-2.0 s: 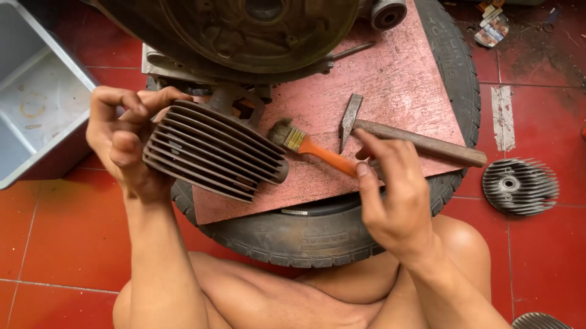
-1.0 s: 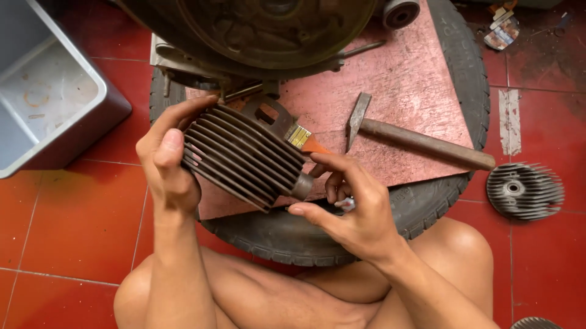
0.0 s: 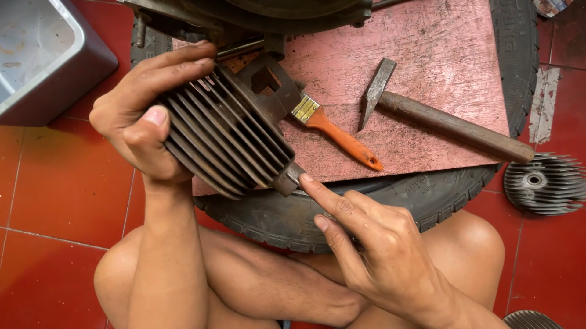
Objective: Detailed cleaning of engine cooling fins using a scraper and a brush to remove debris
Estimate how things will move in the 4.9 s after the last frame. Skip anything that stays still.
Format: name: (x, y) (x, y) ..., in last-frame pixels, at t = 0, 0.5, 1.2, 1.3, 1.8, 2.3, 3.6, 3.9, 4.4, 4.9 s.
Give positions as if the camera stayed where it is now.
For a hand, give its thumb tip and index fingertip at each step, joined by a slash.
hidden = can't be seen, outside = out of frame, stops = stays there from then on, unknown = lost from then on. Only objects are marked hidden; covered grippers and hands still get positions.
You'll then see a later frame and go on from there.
finned engine cylinder: (229, 130) (221, 129) (231, 127) (231, 127) (227, 129) (228, 128) (235, 126) (243, 121) (237, 118) (247, 124)
red-shafted screwdriver with clear handle: (335, 215) (328, 211) (326, 210) (328, 209) (334, 214) (326, 214) (355, 186) (394, 163) (333, 154) (346, 169)
left hand: (165, 125)/(208, 66) (156, 118)/(201, 62) (171, 121)/(211, 63) (170, 120)/(211, 62) (163, 123)/(207, 67) (163, 123)/(205, 66) (170, 114)/(217, 66) (182, 106)/(223, 62) (142, 100)/(204, 67) (173, 159)/(245, 95)
right hand: (322, 224)/(304, 181) (318, 217)/(299, 179) (310, 205)/(297, 162) (317, 209)/(300, 167) (325, 215)/(304, 177) (314, 215)/(301, 172) (348, 215)/(347, 162) (354, 255)/(394, 155) (292, 197)/(323, 172) (296, 210)/(336, 186)

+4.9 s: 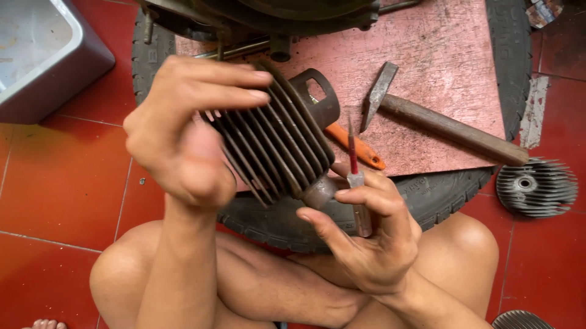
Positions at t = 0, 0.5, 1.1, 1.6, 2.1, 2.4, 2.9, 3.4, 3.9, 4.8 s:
red-shafted screwdriver with clear handle: (355, 178) (434, 204) (368, 248) (363, 239) (364, 232) (364, 232) (359, 224) (361, 231) (347, 224) (355, 233)
left hand: (201, 174)/(261, 104) (178, 122)/(255, 98) (187, 126)/(263, 103) (193, 135)/(270, 108) (202, 140)/(267, 104) (200, 142)/(267, 106) (200, 145)/(270, 111) (214, 143)/(274, 110) (233, 138)/(286, 107) (222, 139)/(278, 110)
right hand: (304, 218)/(346, 196) (427, 217)/(437, 190) (342, 245)/(353, 235) (346, 241)/(355, 226) (344, 236)/(359, 222) (347, 234)/(360, 221) (336, 229)/(347, 217) (338, 229)/(352, 222) (322, 215)/(333, 211) (331, 228)/(341, 221)

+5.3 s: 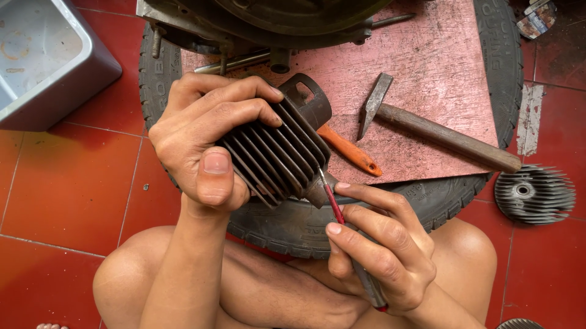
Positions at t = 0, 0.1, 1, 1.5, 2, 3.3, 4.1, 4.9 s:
finned engine cylinder: (272, 146) (272, 145) (273, 148) (275, 145) (274, 149) (254, 151) stops
red-shafted screwdriver with clear handle: (349, 238) (348, 237) (357, 256) (356, 297) (353, 207) (345, 242) (330, 259) (341, 257)
left hand: (230, 154)/(280, 122) (237, 157)/(283, 119) (232, 161)/(282, 132) (229, 153)/(281, 126) (222, 153)/(280, 125) (156, 148)/(252, 119) (163, 143)/(256, 120) (157, 146)/(255, 120)
right hand: (327, 236)/(335, 229) (328, 229)/(334, 228) (338, 261)/(345, 252) (347, 316)/(353, 293) (355, 234)/(372, 215) (339, 262)/(362, 252) (314, 271)/(335, 270) (329, 273)/(351, 267)

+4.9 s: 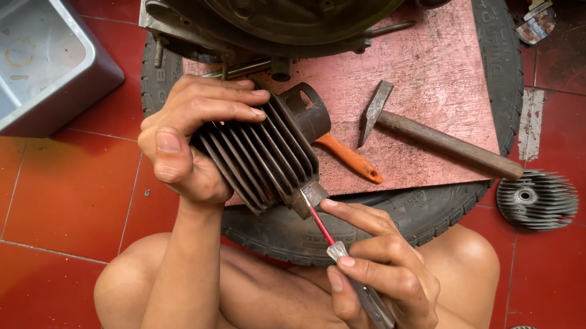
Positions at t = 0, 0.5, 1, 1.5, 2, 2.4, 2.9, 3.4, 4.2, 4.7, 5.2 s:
finned engine cylinder: (259, 150) (261, 147) (261, 148) (264, 147) (279, 148) (262, 140) (261, 144) (261, 143) (264, 140) stops
red-shafted screwdriver with clear handle: (341, 255) (349, 249) (358, 241) (357, 236) (355, 224) (327, 223) (340, 224) (332, 227) (343, 228) (337, 226) (329, 225)
left hand: (162, 142)/(257, 120) (184, 139)/(265, 120) (182, 143)/(264, 121) (182, 141)/(265, 120) (219, 150)/(279, 123) (159, 130)/(248, 116) (187, 132)/(254, 117) (181, 130)/(257, 117) (190, 126)/(255, 114) (190, 124)/(257, 116) (203, 133)/(262, 117)
right hand: (328, 271)/(351, 265) (339, 264)/(357, 257) (350, 255)/(366, 251) (342, 253)/(360, 241) (337, 237)/(345, 224) (314, 236)/(307, 230) (321, 250)/(319, 237) (308, 248)/(310, 242) (324, 249)/(322, 249) (317, 247)/(316, 244) (303, 238)/(305, 235)

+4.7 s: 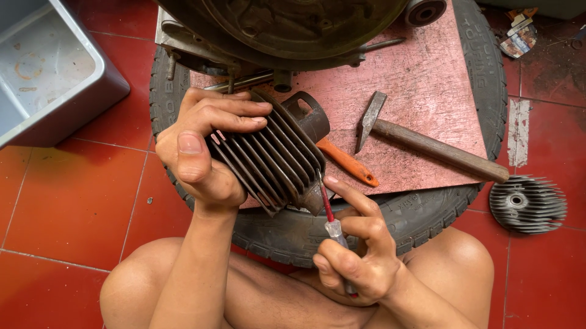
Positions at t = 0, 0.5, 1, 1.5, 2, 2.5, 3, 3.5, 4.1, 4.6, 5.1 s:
finned engine cylinder: (266, 152) (269, 152) (267, 154) (273, 159) (279, 159) (285, 154) (286, 154) (284, 152) (279, 151) (276, 153) (268, 157)
red-shafted screwdriver with clear handle: (335, 232) (328, 231) (329, 228) (341, 230) (363, 267) (331, 236) (344, 240) (343, 245) (345, 247) (343, 248) (321, 264)
left hand: (200, 137)/(259, 129) (213, 144)/(264, 130) (205, 148)/(263, 134) (223, 159)/(275, 149) (253, 157)/(292, 148) (254, 143)/(293, 139) (259, 145)/(297, 143) (249, 134)/(291, 132) (230, 128)/(282, 126) (217, 119)/(274, 125) (196, 122)/(266, 126)
right hand: (316, 253)/(316, 250) (303, 244)/(305, 241) (306, 250)/(312, 240) (333, 256)/(326, 239) (355, 284)/(355, 278) (315, 249)/(333, 236) (337, 254)/(351, 244) (332, 252)/(346, 250) (339, 252)/(348, 250) (335, 252)/(345, 246) (313, 274)/(324, 266)

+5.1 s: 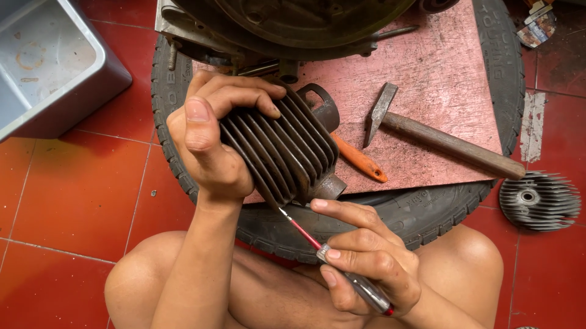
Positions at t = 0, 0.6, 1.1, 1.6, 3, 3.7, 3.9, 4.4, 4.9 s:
finned engine cylinder: (277, 146) (268, 146) (271, 145) (273, 151) (291, 146) (277, 150) (277, 148) (290, 144) (280, 151)
red-shafted screwdriver with clear handle: (330, 257) (321, 257) (315, 246) (332, 264) (336, 239) (333, 270) (330, 268) (330, 261) (349, 280)
left hand: (201, 108)/(274, 114) (174, 126)/(258, 122) (187, 132)/(264, 124) (183, 141)/(268, 128) (240, 132)/(294, 123) (184, 145)/(267, 123) (193, 142)/(269, 124) (231, 142)/(289, 117) (207, 143)/(272, 125)
right hand: (321, 267)/(333, 259) (310, 264)/(317, 264) (302, 259)/(308, 252) (324, 274)/(329, 264) (321, 247)/(325, 234) (326, 279)/(333, 274) (318, 276)/(327, 272) (321, 260)/(329, 265) (344, 289)/(357, 284)

